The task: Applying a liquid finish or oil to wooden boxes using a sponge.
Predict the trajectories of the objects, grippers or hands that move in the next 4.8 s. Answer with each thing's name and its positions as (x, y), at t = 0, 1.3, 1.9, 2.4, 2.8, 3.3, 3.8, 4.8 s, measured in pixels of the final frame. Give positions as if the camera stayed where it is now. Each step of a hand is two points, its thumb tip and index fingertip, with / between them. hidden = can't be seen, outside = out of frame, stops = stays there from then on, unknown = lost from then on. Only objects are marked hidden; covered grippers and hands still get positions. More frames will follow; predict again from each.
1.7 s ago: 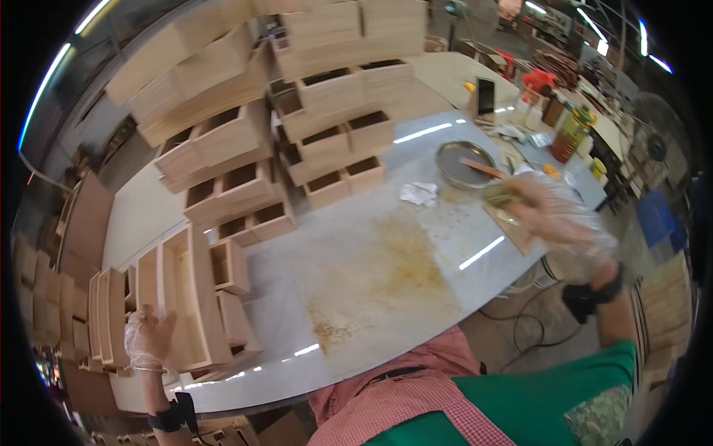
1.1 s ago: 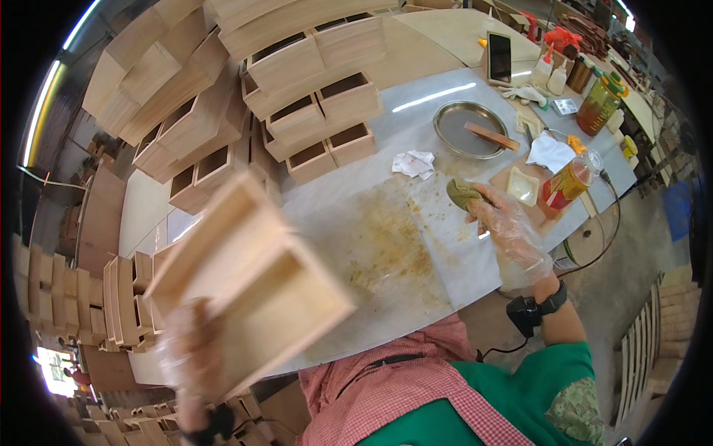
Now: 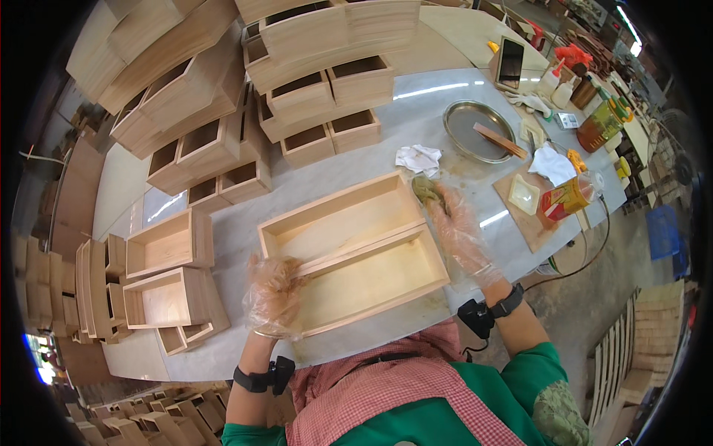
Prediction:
green sponge: (426, 191) (449, 173) (472, 144) (489, 141) (436, 216) (399, 237) (283, 278) (280, 242)
long wooden box: (365, 283) (364, 286) (366, 285) (366, 284) (367, 282) (355, 292) (360, 293) (331, 295)
left hand: (302, 281)/(298, 265) (301, 284)/(295, 268) (302, 287)/(295, 270) (302, 286)/(294, 269) (303, 280)/(296, 265) (301, 281)/(273, 252) (305, 296)/(283, 266) (297, 293)/(251, 264)
right hand: (431, 206)/(432, 186) (452, 191)/(451, 176) (488, 145)/(478, 126) (494, 150)/(488, 135) (449, 226)/(447, 208) (418, 239)/(410, 226) (304, 280)/(299, 270) (296, 236)/(276, 226)

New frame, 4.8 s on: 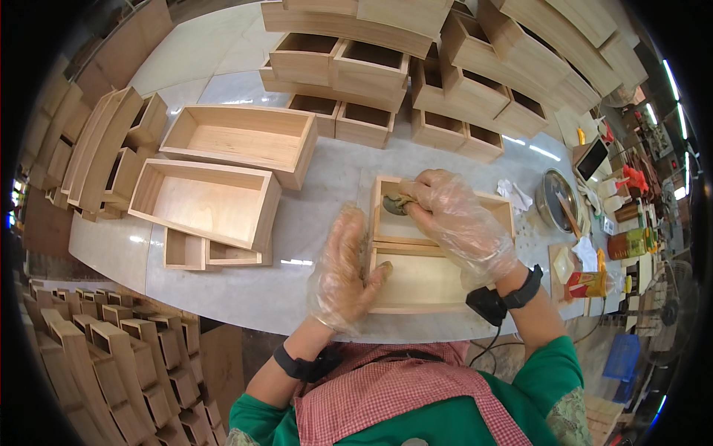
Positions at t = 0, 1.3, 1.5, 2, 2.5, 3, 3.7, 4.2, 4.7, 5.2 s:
green sponge: (397, 204) (454, 187) (475, 191) (497, 202) (501, 247) (504, 230) (494, 304) (498, 312) (412, 308) (370, 304)
long wooden box: (426, 279) (438, 280) (444, 281) (438, 283) (430, 293) (432, 293) (426, 282) (431, 280) (437, 279) (445, 280)
left hand: (376, 261)/(357, 211) (392, 250)/(395, 240) (387, 251)/(390, 239) (369, 252)/(381, 240) (370, 252)/(377, 242) (366, 250)/(378, 237) (364, 245)/(368, 231) (370, 242)/(373, 227) (375, 239)/(378, 228) (383, 242)/(388, 222)
right hand: (417, 207)/(403, 187) (468, 189)/(460, 181) (484, 194)/(481, 185) (506, 210)/(499, 201) (513, 260)/(508, 246) (516, 240)/(512, 228) (504, 318)/(502, 303) (508, 322)/(509, 306) (435, 327)/(425, 304) (390, 317)/(376, 302)

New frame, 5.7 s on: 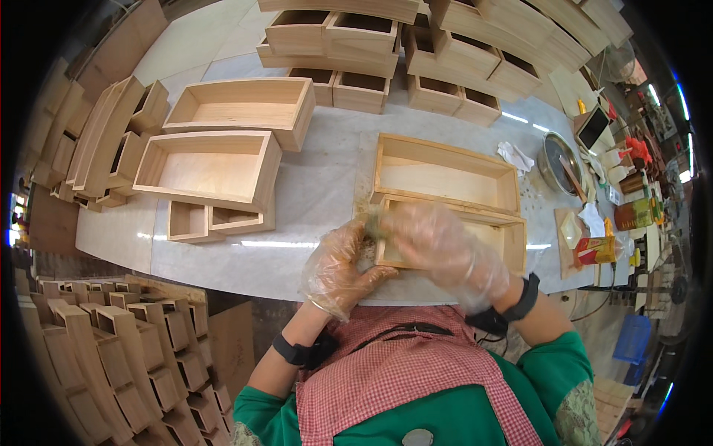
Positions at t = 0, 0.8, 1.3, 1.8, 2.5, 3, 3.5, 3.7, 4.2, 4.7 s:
green sponge: (374, 225) (390, 258) (502, 264) (529, 231) (410, 207) (450, 188) (514, 173) (479, 194) (447, 224) (398, 221)
long wooden box: (457, 236) (450, 233) (449, 239) (452, 252) (454, 199) (450, 209) (437, 209) (438, 209) (435, 209) (447, 205)
left hand: (398, 276)/(380, 224) (379, 266)/(359, 219) (386, 268)/(384, 227) (387, 243)/(370, 252) (413, 246)/(388, 192) (412, 264)/(384, 216) (405, 262)/(379, 216) (398, 258)/(378, 216) (393, 264)/(389, 225) (400, 259)/(392, 229)
right hand: (399, 238)/(386, 223) (417, 275)/(404, 257) (509, 282)/(508, 263) (535, 248)/(536, 231) (416, 229)/(414, 202) (444, 221)/(442, 193) (503, 205)/(506, 187) (493, 208)/(497, 187) (474, 233)/(471, 222) (421, 243)/(415, 218)

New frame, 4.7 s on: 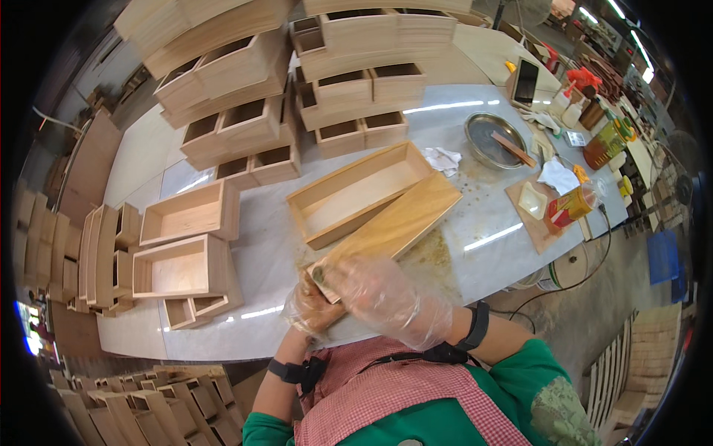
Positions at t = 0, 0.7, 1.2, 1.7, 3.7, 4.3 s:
green sponge: (320, 273) (333, 255) (306, 277) (375, 255) (366, 194) (400, 120)
long wooden box: (388, 232) (392, 232) (393, 233) (390, 235) (381, 224) (392, 191)
left hand: (358, 296)/(346, 272) (370, 291)/(339, 258) (370, 294)/(342, 257) (367, 291)/(337, 261) (403, 251)/(364, 195) (405, 245)/(366, 195)
right hand: (350, 283)/(333, 266) (357, 257)/(341, 241) (333, 286)/(305, 276) (402, 267)/(387, 249) (409, 193)/(392, 172) (424, 130)/(420, 116)

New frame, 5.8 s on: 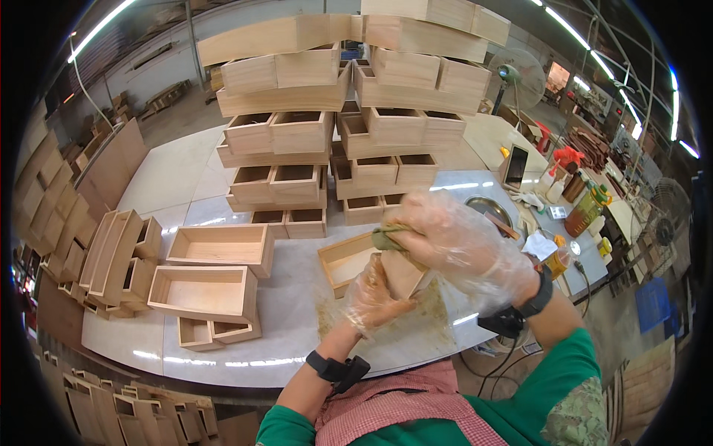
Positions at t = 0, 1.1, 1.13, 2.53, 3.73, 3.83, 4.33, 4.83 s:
green sponge: (387, 239) (505, 232) (505, 233) (467, 252) (433, 275) (422, 294) (448, 264) (399, 296)
long wooden box: (403, 271) (401, 278) (405, 283) (393, 302) (399, 297) stops
left hand: (417, 297)/(390, 256) (388, 327)/(371, 280) (387, 331)/(374, 281) (352, 357)/(335, 315) (369, 344)/(354, 309) stops
right hand: (406, 246)/(399, 230) (508, 253)/(507, 236) (508, 249)/(508, 232) (478, 252)/(473, 246) (439, 285)/(438, 272) (437, 299)/(437, 286) (455, 272)/(453, 260) (409, 311)/(405, 301)

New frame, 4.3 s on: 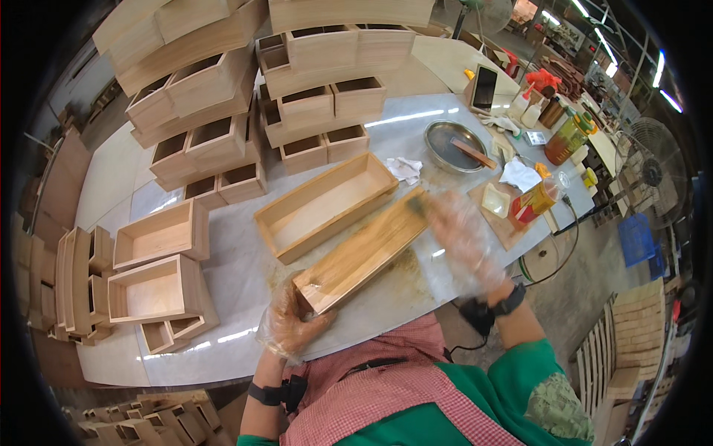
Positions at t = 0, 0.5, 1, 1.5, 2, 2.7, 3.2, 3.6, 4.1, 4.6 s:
green sponge: (418, 206) (358, 254) (343, 277) (424, 213) (435, 197) (454, 197) (394, 189) (337, 203) (344, 170) (346, 170)
long wooden box: (365, 251) (369, 250) (371, 252) (371, 251) (371, 247) (361, 249) (362, 227) (359, 227) (364, 212) (367, 217)
left hand: (335, 312)/(314, 272) (336, 312)/(319, 272) (342, 309)/(318, 268) (338, 310)/(320, 274) (335, 310)/(319, 274) (327, 314)/(305, 274) (361, 267)/(309, 190) (388, 251)/(354, 199) (381, 245)/(342, 193) (387, 256)/(345, 202)
right hand: (427, 215)/(423, 201) (373, 272)/(366, 260) (360, 283)/(348, 270) (433, 228)/(427, 212) (443, 203)/(442, 192) (460, 201)/(460, 192) (427, 189)/(414, 163) (371, 208)/(348, 188) (369, 175)/(357, 161) (374, 187)/(362, 164)

